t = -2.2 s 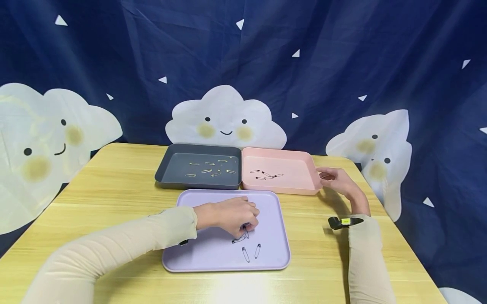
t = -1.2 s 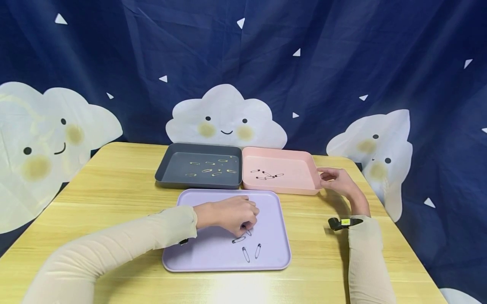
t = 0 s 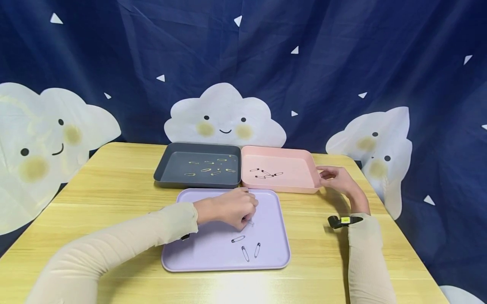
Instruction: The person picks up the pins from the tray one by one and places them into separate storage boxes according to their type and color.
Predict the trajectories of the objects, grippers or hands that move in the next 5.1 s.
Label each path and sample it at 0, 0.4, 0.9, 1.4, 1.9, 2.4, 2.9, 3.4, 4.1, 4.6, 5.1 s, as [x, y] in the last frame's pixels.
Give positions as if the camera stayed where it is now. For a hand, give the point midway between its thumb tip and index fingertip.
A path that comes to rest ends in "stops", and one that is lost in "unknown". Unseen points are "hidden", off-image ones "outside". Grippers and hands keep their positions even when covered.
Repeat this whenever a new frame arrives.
black safety pin: [250, 223] [256, 209] [264, 184] [278, 164] [292, 162] [294, 169] [290, 182] stops
left hand: [242, 222] [251, 209] [260, 183] [274, 162] [287, 163] [289, 169] [292, 170] [285, 170] [265, 218] [256, 244] [254, 249]

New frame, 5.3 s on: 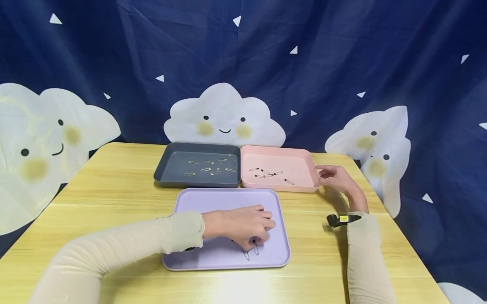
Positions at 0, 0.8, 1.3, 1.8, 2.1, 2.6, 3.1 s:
black safety pin: [256, 247] [258, 240] [264, 220] [269, 175] [276, 161] [278, 157] [277, 172]
left hand: [252, 247] [250, 239] [258, 219] [266, 174] [270, 159] [274, 156] [275, 158]

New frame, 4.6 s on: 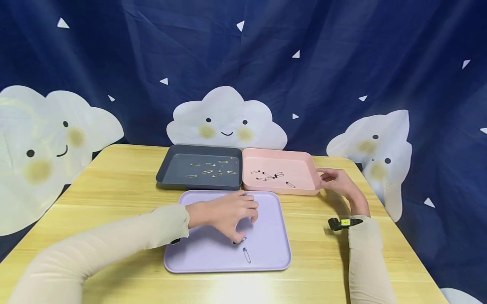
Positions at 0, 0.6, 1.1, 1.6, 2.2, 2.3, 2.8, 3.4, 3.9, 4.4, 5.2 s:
black safety pin: [240, 241] [240, 241] [241, 234] [241, 233] [242, 231] [243, 230] [249, 219] [258, 178] [267, 161] [275, 154] [271, 163]
left hand: [246, 231] [236, 242] [234, 235] [235, 233] [235, 232] [235, 232] [243, 220] [252, 179] [261, 161] [269, 154] [266, 159]

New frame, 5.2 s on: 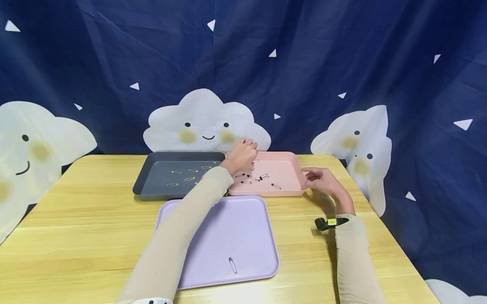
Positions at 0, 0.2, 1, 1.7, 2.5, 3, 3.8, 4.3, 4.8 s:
left hand: [250, 161] [252, 163] [253, 175] [242, 214] [225, 259] stops

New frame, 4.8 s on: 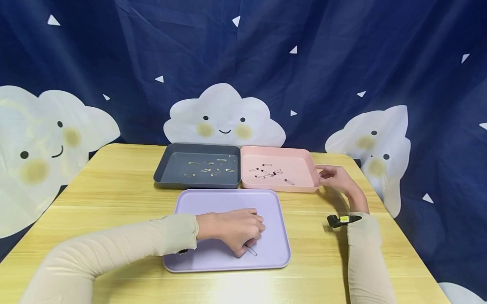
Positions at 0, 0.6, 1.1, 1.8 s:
black safety pin: [251, 250] [256, 224] [272, 185] [299, 165]
left hand: [243, 249] [249, 224] [266, 184] [290, 164]

